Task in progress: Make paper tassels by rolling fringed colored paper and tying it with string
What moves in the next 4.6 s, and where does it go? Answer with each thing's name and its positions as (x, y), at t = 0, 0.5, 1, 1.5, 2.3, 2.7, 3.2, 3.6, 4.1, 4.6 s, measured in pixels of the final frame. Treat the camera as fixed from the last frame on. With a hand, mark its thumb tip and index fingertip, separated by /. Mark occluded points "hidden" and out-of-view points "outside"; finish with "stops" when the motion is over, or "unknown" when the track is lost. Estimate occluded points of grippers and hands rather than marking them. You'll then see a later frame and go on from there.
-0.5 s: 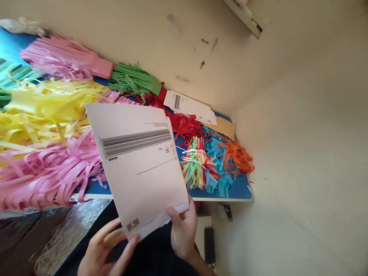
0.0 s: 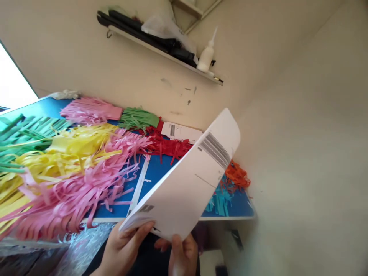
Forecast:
white printed cardboard sheet: (187, 188) (175, 251) (185, 231) (180, 233) (187, 236) (183, 235) (188, 241) (186, 240) (182, 223) (178, 227)
left hand: (155, 219)/(157, 223) (187, 222)/(178, 229) (174, 213)/(180, 209) (154, 211)/(165, 201) (173, 222)/(173, 219) (178, 223)/(175, 214) (188, 221)/(186, 215) (186, 218)/(190, 217) (163, 207)/(157, 200) (168, 212)/(168, 199)
right hand: (174, 229)/(164, 229) (187, 220)/(184, 212) (214, 202)/(208, 207) (206, 202)/(198, 205) (203, 219)/(190, 211) (192, 225)/(178, 215) (196, 225)/(183, 232) (192, 221)/(184, 233) (216, 196)/(207, 203) (212, 198)/(205, 202)

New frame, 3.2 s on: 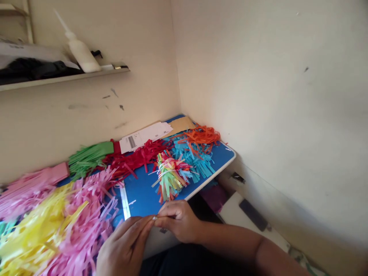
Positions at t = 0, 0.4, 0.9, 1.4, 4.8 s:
white printed cardboard sheet: (158, 239) (159, 238) (158, 224) (155, 231) hidden
tan paper sheet: (181, 125) (181, 125) (181, 125) (181, 125) (163, 231)
left hand: (149, 225)/(154, 218) (150, 223)/(157, 217) (130, 229)/(129, 225) (127, 234)/(131, 219) unknown
right hand: (153, 225)/(156, 233) (156, 221)/(160, 232) (176, 180)/(177, 188) (175, 183)/(177, 188) (153, 226)/(151, 220)

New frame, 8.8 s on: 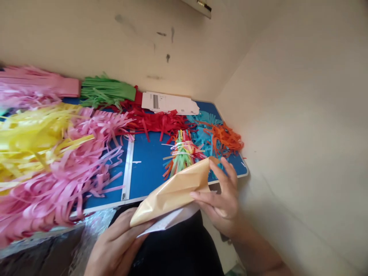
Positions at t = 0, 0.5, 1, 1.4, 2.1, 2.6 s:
white printed cardboard sheet: hidden (171, 239) (172, 231) (170, 230) (169, 219) (164, 219)
tan paper sheet: (173, 193) (159, 219) (162, 215) (156, 219) (147, 213) (138, 211)
right hand: (199, 192)/(192, 197) (192, 216)/(190, 221) (183, 209)/(178, 210) (167, 214)/(166, 219) (148, 216)/(145, 217) (139, 208)/(140, 210)

